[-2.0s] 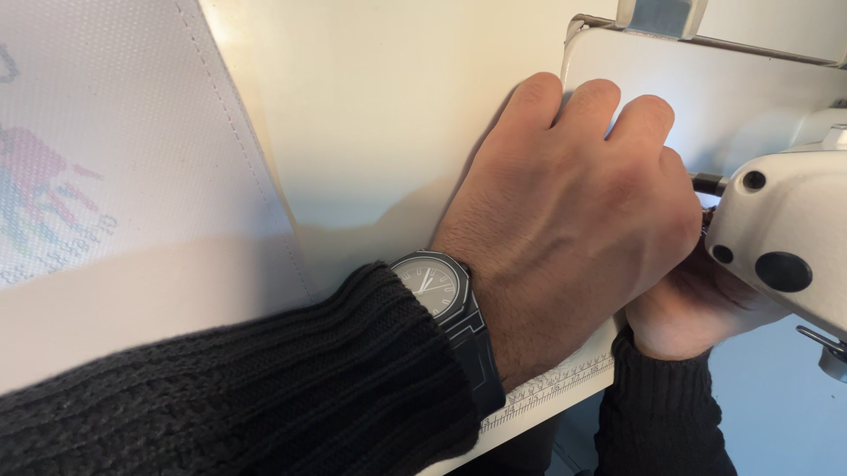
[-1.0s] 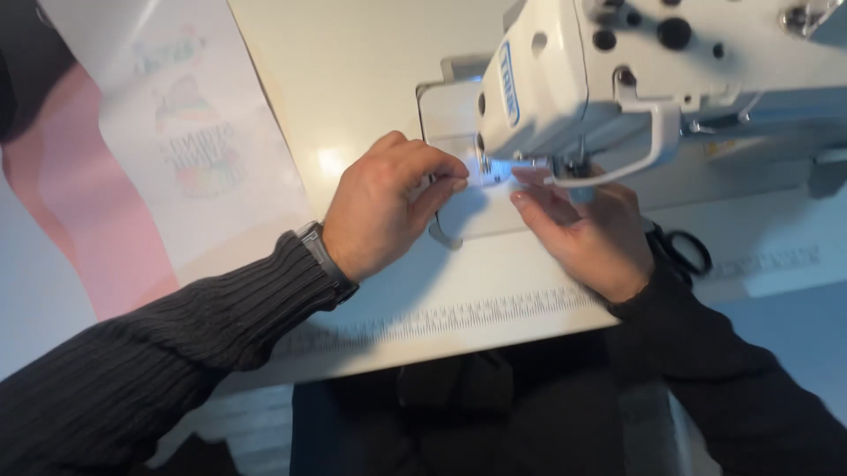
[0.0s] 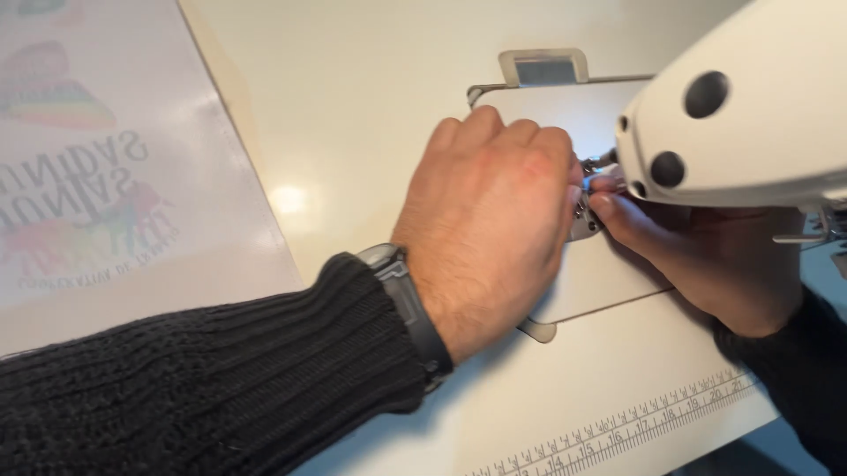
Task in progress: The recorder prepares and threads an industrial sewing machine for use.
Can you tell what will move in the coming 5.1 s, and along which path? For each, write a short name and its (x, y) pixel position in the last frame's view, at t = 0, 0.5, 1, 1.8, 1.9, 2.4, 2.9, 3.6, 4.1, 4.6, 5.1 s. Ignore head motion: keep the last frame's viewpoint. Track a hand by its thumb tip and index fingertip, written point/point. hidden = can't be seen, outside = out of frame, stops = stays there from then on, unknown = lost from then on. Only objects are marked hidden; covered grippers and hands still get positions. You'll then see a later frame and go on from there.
left hand: (568, 184)/(551, 189) (521, 223)/(525, 190) (531, 215)/(537, 181) (540, 208)/(553, 181) (539, 211)/(552, 183) (537, 209)/(547, 182) (567, 193)/(545, 183) (568, 195)/(544, 179) (580, 181)/(542, 184) stops
right hand: (609, 212)/(618, 165) (617, 199)/(633, 156) (617, 193)/(641, 147) (620, 207)/(629, 159) (620, 207)/(627, 160) (617, 208)/(624, 164) (611, 206)/(620, 158) (612, 205)/(617, 160) (600, 203)/(621, 142) stops

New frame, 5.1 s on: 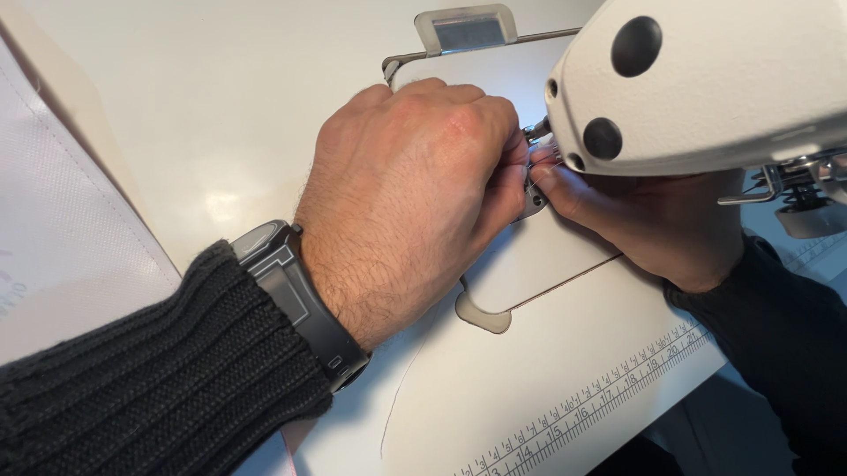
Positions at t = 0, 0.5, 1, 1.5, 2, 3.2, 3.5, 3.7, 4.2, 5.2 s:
left hand: (517, 167)/(482, 173) (519, 169)/(485, 177) (516, 167)/(486, 171) (518, 172)/(484, 177) (517, 178)/(489, 177) (520, 175)/(506, 168) (516, 179)/(493, 172) stops
right hand: (550, 190)/(560, 120) (548, 192)/(558, 126) (546, 189)/(552, 122) (542, 186)/(548, 120) (535, 179)/(550, 113) (533, 188)/(542, 138) (529, 182)/(541, 129) (527, 184)/(542, 123) (533, 187)/(548, 130) (545, 185)/(558, 126)

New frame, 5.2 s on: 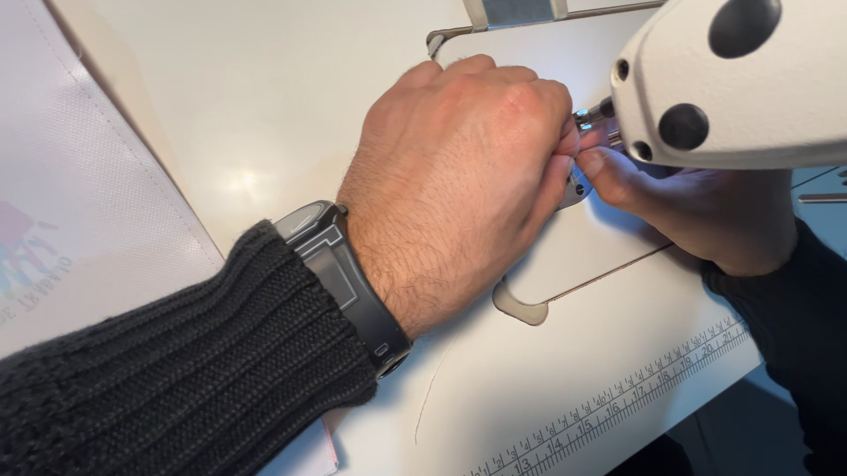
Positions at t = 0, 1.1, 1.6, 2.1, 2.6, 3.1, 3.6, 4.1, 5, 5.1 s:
thin sewing thread: (576, 156) outside hidden outside (630, 445) (621, 446) (585, 437) (583, 470) outside (576, 473)
left hand: (558, 161)/(536, 151) outside unknown
right hand: (587, 165)/(606, 102) outside unknown

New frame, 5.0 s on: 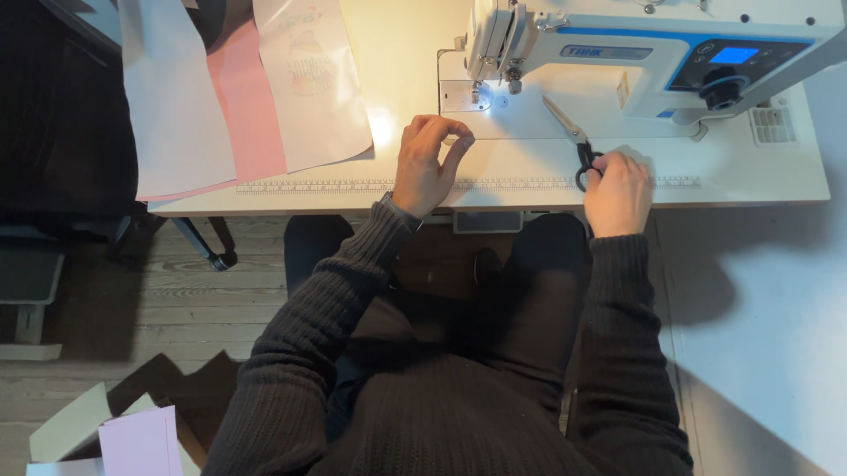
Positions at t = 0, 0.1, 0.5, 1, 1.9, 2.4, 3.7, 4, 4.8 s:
black-handled scissors: (582, 143) (584, 146) (587, 162) (529, 188) (532, 179) (620, 150) hidden (538, 138) hidden
left hand: (470, 142)/(465, 136) (470, 141)/(465, 136) (467, 139)/(463, 134) (467, 140)/(463, 134) (470, 144)/(466, 139) (457, 133)/(462, 132) (478, 103)/(473, 103) (462, 115)/(468, 103) (448, 105)/(446, 105)
right hand: (590, 174)/(596, 171) (590, 176)/(603, 169) (590, 193)/(612, 195) (538, 236)/(543, 226) (543, 221)/(541, 215) (617, 182)/(643, 177) (516, 120)/(519, 115) (498, 113)/(513, 91) (513, 136)/(527, 113)

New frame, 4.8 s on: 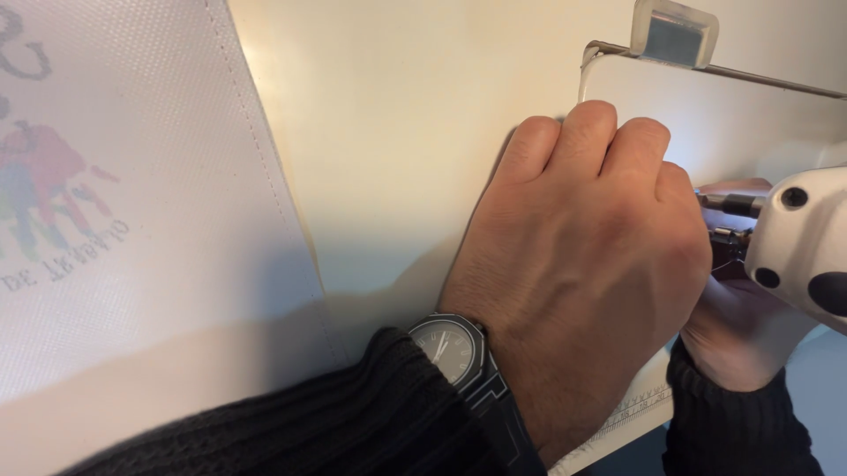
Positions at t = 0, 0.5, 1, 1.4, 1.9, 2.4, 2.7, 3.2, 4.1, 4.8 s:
left hand: (646, 238)/(627, 228) (646, 233)/(622, 229) (639, 234)/(619, 232) (643, 230)/(619, 231) (638, 209)/(615, 233) (642, 222)/(615, 238) (640, 226)/(615, 235) (632, 228)/(613, 228) (618, 233)/(608, 225) (637, 230)/(612, 236)
right hand: (656, 241)/(709, 210) (641, 248)/(701, 204) (642, 249)/(696, 208) (644, 241)/(695, 207) (645, 247)/(696, 210) (660, 228)/(716, 191) (659, 222)/(707, 191) (663, 220)/(705, 194) (659, 219)/(700, 198) (655, 218)/(704, 190)

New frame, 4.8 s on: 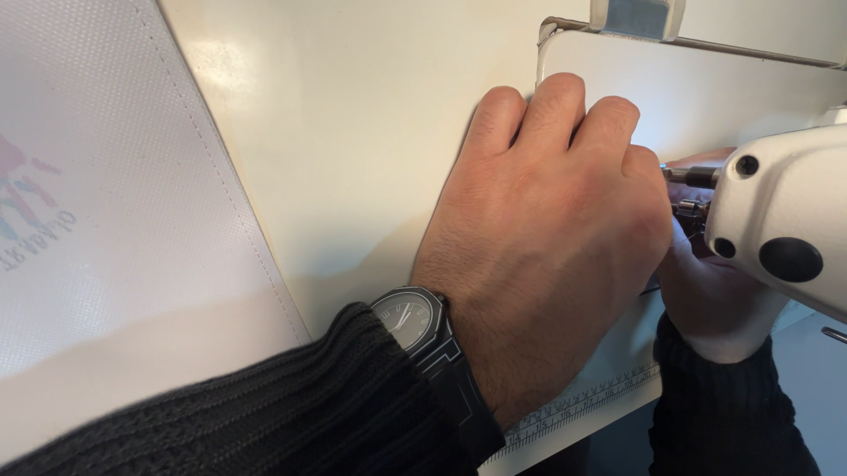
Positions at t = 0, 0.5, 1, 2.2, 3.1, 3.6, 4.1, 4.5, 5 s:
left hand: (612, 211)/(588, 219) (603, 206)/(583, 211) (619, 210)/(591, 197) (605, 198)/(581, 215) (604, 210)/(578, 219) (600, 218)/(582, 217) (639, 221)/(624, 201) (680, 248)/(675, 216) (720, 246)/(763, 245)
right hand: (640, 200)/(687, 169) (643, 198)/(686, 167) (641, 205)/(683, 170) (636, 212)/(685, 182) (638, 209)/(677, 187) (641, 210)/(684, 178) (648, 222)/(684, 167) (665, 236)/(672, 189) (653, 228)/(661, 176)

